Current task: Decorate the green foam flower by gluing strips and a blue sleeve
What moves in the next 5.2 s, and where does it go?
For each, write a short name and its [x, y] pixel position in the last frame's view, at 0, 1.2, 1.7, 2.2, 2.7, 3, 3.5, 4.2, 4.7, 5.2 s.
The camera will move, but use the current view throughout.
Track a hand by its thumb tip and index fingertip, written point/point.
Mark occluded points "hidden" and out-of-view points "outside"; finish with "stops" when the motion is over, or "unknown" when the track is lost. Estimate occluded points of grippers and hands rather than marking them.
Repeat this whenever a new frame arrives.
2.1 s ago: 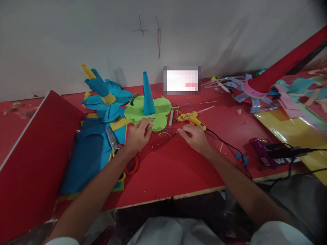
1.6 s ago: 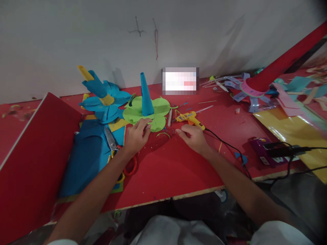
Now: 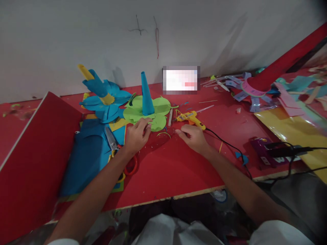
bunch of green foam strips: [140, 118] [140, 118] [143, 118] [143, 120] [143, 120] [145, 121] [141, 113] [160, 130] [164, 126] [163, 131]
left hand: [150, 125]/[152, 122] [150, 125]/[152, 122] [143, 121]/[142, 114] [144, 123]/[144, 118] [147, 123]/[144, 120] [146, 124]/[145, 122] [140, 116]/[138, 115] [154, 124]/[154, 127] [160, 129]/[159, 131] [161, 133]/[159, 132]
right hand: [176, 130]/[187, 138] [176, 131]/[186, 138] [176, 130]/[184, 137] [174, 132]/[183, 139] [174, 134]/[182, 140] [170, 133]/[179, 140] [168, 126]/[171, 132] [162, 126]/[166, 127] [165, 124]/[170, 126] [165, 124]/[170, 126]

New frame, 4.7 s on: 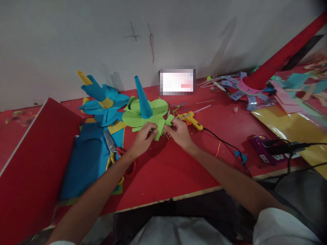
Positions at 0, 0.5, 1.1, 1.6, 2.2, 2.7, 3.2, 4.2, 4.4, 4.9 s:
bunch of green foam strips: [161, 127] [160, 132] [159, 131] [162, 130] [161, 132] [156, 134] stops
left hand: [157, 130]/[157, 132] [159, 135]/[157, 133] [152, 124]/[149, 127] [157, 131]/[156, 130] [159, 132]/[156, 135] [153, 126]/[151, 129] [157, 130]/[154, 134] [155, 130]/[152, 133] [154, 130]/[152, 133] [156, 133]/[154, 135]
right hand: [162, 126]/[167, 128] [161, 125]/[167, 127] [161, 127]/[163, 128] [161, 129]/[164, 131] [159, 128]/[167, 133] [157, 130]/[163, 135] [157, 131]/[161, 136] [155, 134]/[162, 138] [155, 134]/[161, 138] [156, 132]/[160, 133]

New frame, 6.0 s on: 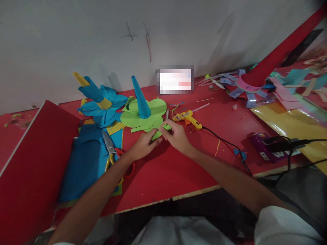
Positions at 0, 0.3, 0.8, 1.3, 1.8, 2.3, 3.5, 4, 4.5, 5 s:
bunch of green foam strips: [160, 132] [161, 129] [160, 127] [160, 128] [162, 128] [162, 128] [165, 124] stops
left hand: [162, 139]/[161, 136] [160, 136]/[158, 125] [156, 132]/[158, 125] [158, 133]/[158, 125] [156, 131]/[156, 129] [152, 127]/[153, 125] [155, 128]/[156, 121] [150, 124]/[155, 125] [152, 126]/[154, 127] [154, 127]/[155, 126]
right hand: [159, 128]/[162, 130] [160, 124]/[165, 128] [160, 124]/[163, 122] [160, 125]/[163, 123] [157, 132]/[159, 126] [157, 133]/[159, 125] [162, 125]/[162, 124] [163, 124]/[164, 122] [162, 126]/[163, 123] [159, 128]/[161, 124]

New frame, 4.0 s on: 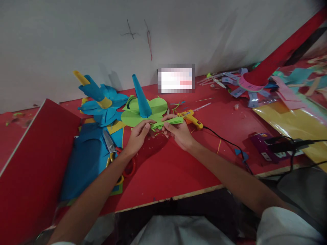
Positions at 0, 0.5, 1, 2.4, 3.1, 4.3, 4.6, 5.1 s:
bunch of green foam strips: [167, 123] [168, 123] [167, 124] [166, 123] [166, 124] [151, 129] [142, 124] [142, 124]
left hand: [151, 123]/[156, 124] [152, 126]/[155, 126] [154, 126]/[156, 126] [155, 127]/[153, 124] [155, 127]/[155, 125] [151, 127]/[152, 126] [143, 124]/[143, 124] [144, 127]/[140, 126]
right hand: [163, 123]/[164, 121] [163, 125]/[163, 122] [160, 127]/[161, 124] [161, 124]/[163, 122] [159, 128]/[161, 124] [162, 126]/[161, 125] [164, 124]/[162, 126] [183, 111]/[185, 114]

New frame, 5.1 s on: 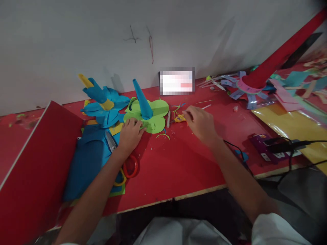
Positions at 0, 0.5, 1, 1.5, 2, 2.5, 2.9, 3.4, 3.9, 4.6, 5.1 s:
green foam flower with blue cone: [146, 112] [146, 112] [146, 112] [146, 112] [146, 112] [146, 112] [146, 112] [146, 112] [146, 111] [146, 110] [153, 119]
yellow hot glue gun: [183, 118] [188, 117] [187, 117] [190, 107] [191, 105] [194, 108] [172, 118] [181, 112] [183, 110] [200, 103] [200, 104]
bunch of green foam strips: [144, 125] [144, 128] [147, 128] [149, 129] [151, 134] [152, 136] [150, 132] [115, 126] [106, 132] stops
slim grey craft knife: [169, 120] [169, 120] [169, 120] [169, 120] [169, 120] [169, 120] [170, 120] [172, 120] [176, 116] [182, 116] [182, 116]
left hand: [146, 128]/[142, 127] [148, 131]/[142, 129] [149, 130]/[148, 128] [150, 132]/[148, 131] [152, 138]/[148, 136] [152, 139]/[151, 136] [149, 136]/[149, 132] [116, 126]/[115, 121] unknown
right hand: [184, 113]/[186, 116] [187, 123]/[194, 120] [192, 119]/[196, 120] [196, 111]/[199, 113] [192, 112]/[195, 114] [189, 113]/[191, 116] [171, 123]/[174, 127] [179, 118]/[181, 122] [180, 116]/[183, 119] [196, 107]/[196, 110] [191, 111]/[196, 113]

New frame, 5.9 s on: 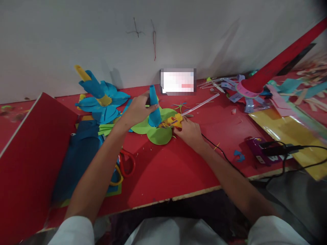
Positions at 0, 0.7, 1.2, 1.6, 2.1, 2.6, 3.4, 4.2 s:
yellow hot glue gun: [174, 121] [174, 121] [176, 121] [176, 121] [182, 120] [181, 120] [180, 119] [182, 117]
single green foam strip: hidden hidden hidden hidden hidden hidden [109, 121] [138, 126]
left hand: [158, 105]/[155, 103] [158, 105]/[155, 104] [158, 105]/[155, 103] [158, 106]/[155, 104] [128, 103]/[130, 96] [114, 126]/[113, 127] [110, 123]/[110, 120] [145, 129]/[148, 126]
right hand: [175, 127]/[177, 119] [179, 127]/[177, 120] [181, 127]/[180, 121] [182, 126]/[180, 122] [176, 125]/[183, 121] [175, 125]/[181, 122] [176, 124]/[181, 120] [178, 119]/[182, 120]

